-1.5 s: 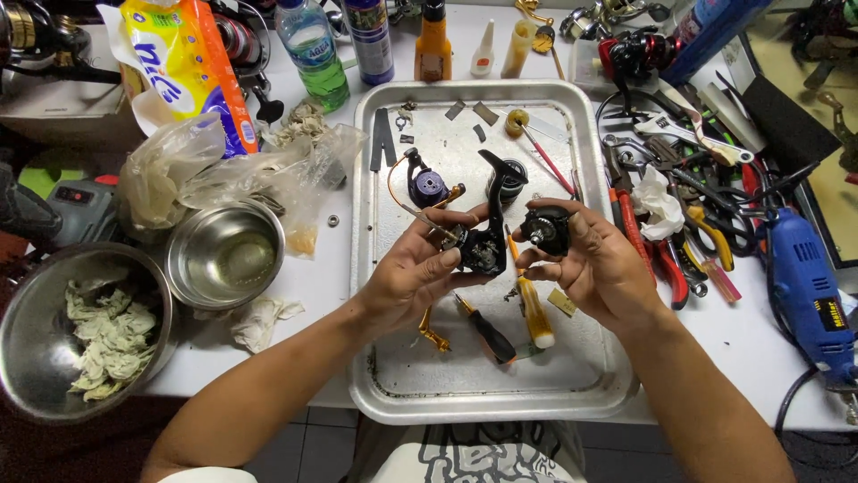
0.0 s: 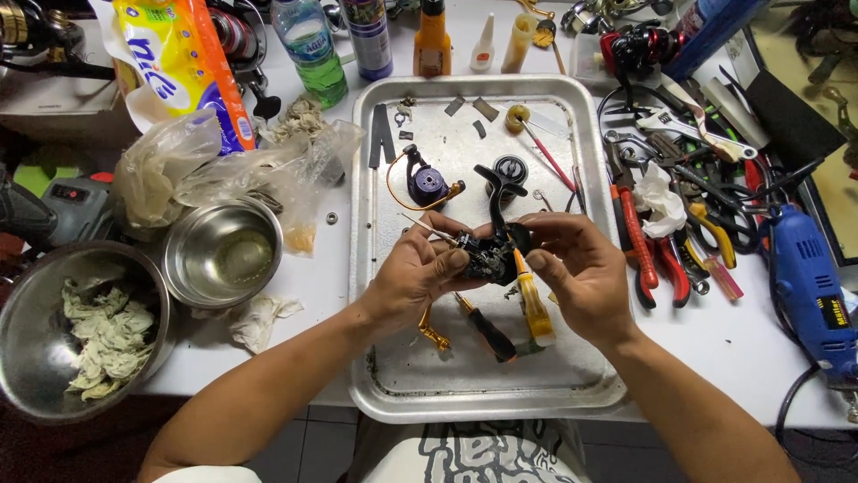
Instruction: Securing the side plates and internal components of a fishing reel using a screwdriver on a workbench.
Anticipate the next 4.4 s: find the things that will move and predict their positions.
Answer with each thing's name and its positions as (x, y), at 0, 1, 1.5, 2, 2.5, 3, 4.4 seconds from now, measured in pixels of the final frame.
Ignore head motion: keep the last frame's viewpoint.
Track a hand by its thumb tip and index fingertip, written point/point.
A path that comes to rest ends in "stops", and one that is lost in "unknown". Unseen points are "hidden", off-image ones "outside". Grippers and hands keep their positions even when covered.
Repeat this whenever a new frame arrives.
black fishing reel body: (491, 258) (490, 262) (489, 267) (485, 276) (483, 283) (484, 281) (488, 268)
black reel side plate: (520, 240) (498, 261) (495, 268) (490, 276) (489, 283) (490, 281) (493, 270)
left hand: (464, 251)/(466, 233) (477, 289)/(467, 243) (484, 303)/(474, 223) (483, 312)/(481, 226) (483, 320)/(484, 242) (482, 316)/(485, 242) (482, 302)/(475, 228)
right hand: (530, 256)/(531, 225) (495, 279)/(496, 250) (508, 285)/(522, 238) (508, 287)/(500, 269) (505, 292)/(497, 274) (500, 283)/(486, 272) (509, 278)/(506, 278)

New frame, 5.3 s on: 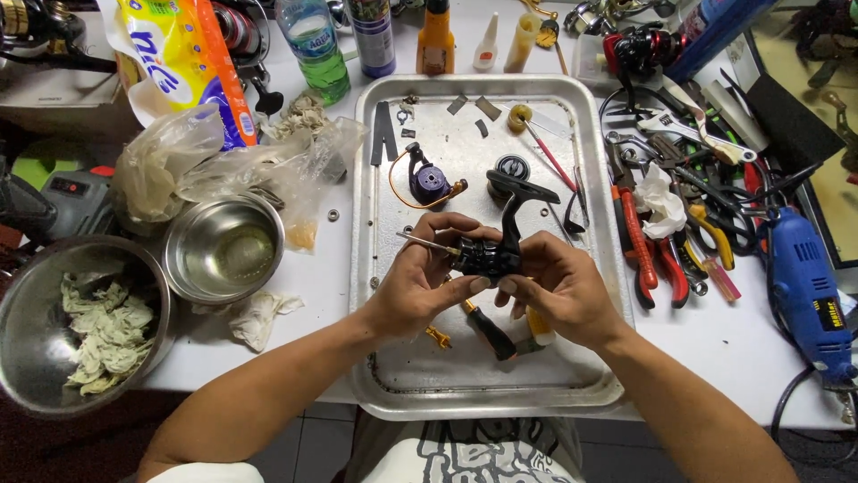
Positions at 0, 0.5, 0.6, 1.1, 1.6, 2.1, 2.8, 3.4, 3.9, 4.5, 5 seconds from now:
left hand: (487, 286)/(477, 227) (487, 291)/(481, 228) (487, 291)/(481, 228) (487, 291)/(482, 225) (485, 277)/(482, 230) (479, 265)/(477, 234) (489, 281)/(488, 236) (488, 279)/(489, 234) (487, 278)/(484, 236) (489, 275)/(489, 224) (492, 289)/(472, 209)
right hand: (504, 284)/(502, 267) (505, 284)/(505, 273) (505, 284)/(507, 276) (505, 273)/(508, 278) (504, 279)/(507, 230) (499, 284)/(498, 236) (502, 283)/(499, 238) (504, 285)/(503, 235) (500, 284)/(496, 238) (505, 276)/(500, 234) (519, 278)/(514, 259)

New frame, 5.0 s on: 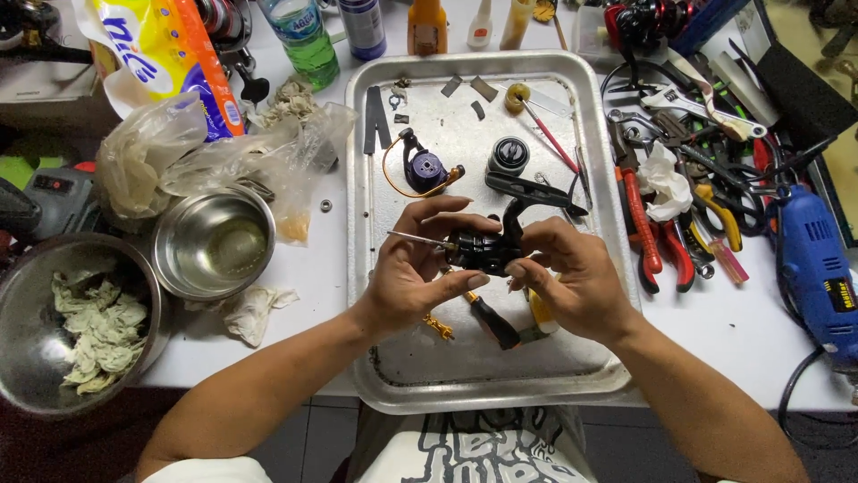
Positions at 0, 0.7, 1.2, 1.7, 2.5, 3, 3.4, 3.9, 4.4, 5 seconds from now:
black reel side plate: (495, 251) (493, 249) (503, 240) (503, 245) (510, 240) (500, 239) (495, 241) (496, 246) stops
left hand: (488, 280)/(465, 197) (487, 276)/(461, 199) (483, 262)/(479, 206) (484, 259)/(481, 215) (484, 270)/(484, 221) (477, 268)/(475, 221) (479, 266)/(474, 219) (473, 253)/(468, 226) (482, 258)/(475, 221) (484, 260)/(476, 211)
right hand: (517, 267)/(512, 247) (514, 261)/(504, 248) (528, 232)/(524, 206) (508, 258)/(490, 212) (521, 255)/(505, 206) (508, 267)/(498, 213) (506, 261)/(494, 215) (477, 288)/(484, 213) (489, 272)/(490, 220) (486, 291)/(494, 214)

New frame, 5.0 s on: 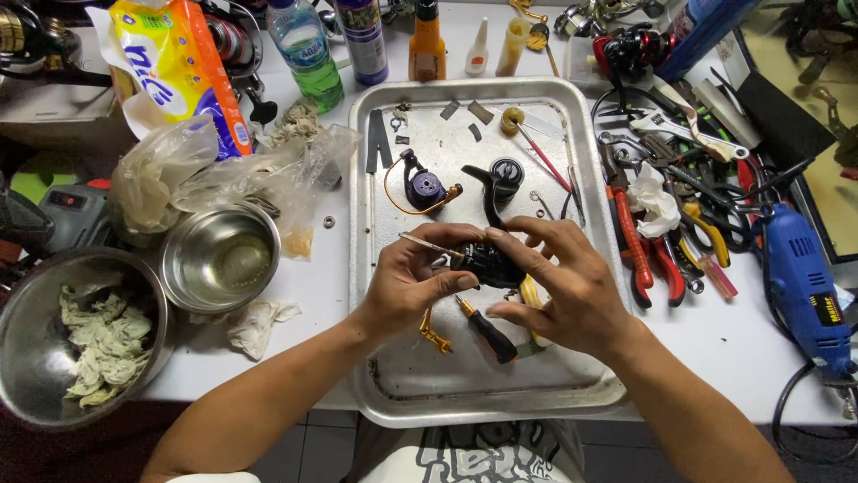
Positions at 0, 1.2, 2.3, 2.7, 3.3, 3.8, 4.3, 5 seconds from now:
black fishing reel body: (491, 260) (480, 272) (477, 265) (475, 263) (470, 264) (471, 266) (467, 262) (467, 261)
black reel side plate: (495, 262) (486, 278) (489, 266) (485, 265) stops
left hand: (481, 274)/(474, 227) (452, 270)/(468, 245) (466, 279)/(484, 235) (475, 287)/(485, 227) (473, 299)/(471, 216) (464, 295)/(464, 215) (468, 284)/(467, 210) (464, 278)/(459, 216)
right hand: (483, 304)/(490, 230) (478, 308)/(486, 246) (492, 287)/(504, 258) (484, 287)/(497, 258) (485, 285)/(485, 259) (486, 289)/(489, 263) (485, 284)/(481, 261) (486, 284)/(488, 250)

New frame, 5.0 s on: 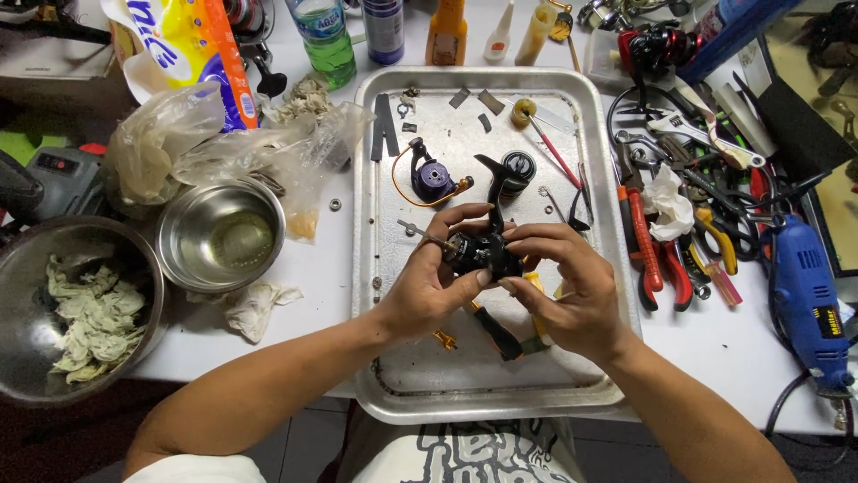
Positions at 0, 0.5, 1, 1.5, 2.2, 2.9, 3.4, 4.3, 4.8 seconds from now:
black reel side plate: (501, 258) (541, 223) (545, 227) (546, 246) (547, 242) (550, 235) stops
left hand: (480, 272)/(478, 207) (495, 278)/(491, 211) (487, 279)/(488, 218) (483, 273)/(483, 222) (482, 282)/(485, 215) (477, 303)/(479, 199) (484, 291)/(478, 193) (486, 284)/(470, 193) (479, 272)/(461, 181)
right hand: (503, 279)/(509, 244) (535, 244)/(552, 216) (535, 238)/(551, 215) (544, 264)/(548, 240) (492, 266)/(486, 246) (495, 265)/(495, 251) (503, 269)/(494, 266) (505, 280)/(504, 253) (527, 256)/(527, 241)

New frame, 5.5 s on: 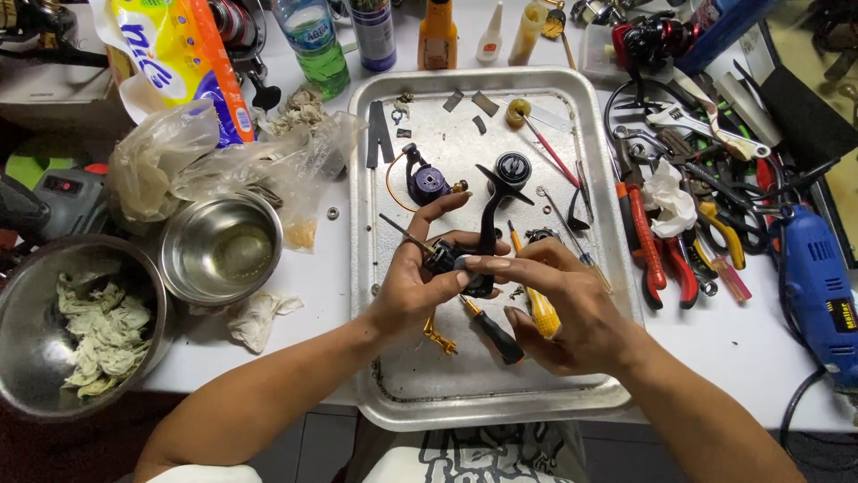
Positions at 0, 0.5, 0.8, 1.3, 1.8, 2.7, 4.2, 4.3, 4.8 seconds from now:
black fishing reel body: (465, 264) (461, 265) (461, 263) (461, 259) (471, 260) (491, 272) (475, 254) (479, 259) (476, 266)
black reel side plate: (540, 237) (540, 237) (540, 237) (540, 237) (548, 248) (512, 279) (537, 260) (525, 271) (503, 269)
left hand: (467, 278)/(464, 196) (462, 275)/(462, 202) (463, 272)/(460, 200) (458, 277)/(459, 201) (465, 293)/(467, 203) (475, 289)/(487, 197) (449, 248)/(471, 192) (456, 251)/(477, 196) (486, 293)/(492, 213)
right hand: (501, 308)/(485, 265) (499, 307)/(484, 261) (493, 306)/(479, 265) (551, 234)/(548, 204) (541, 241)/(539, 205) (488, 295)/(490, 241) (520, 278)/(518, 225) (504, 285)/(500, 244) (484, 289)/(481, 255)

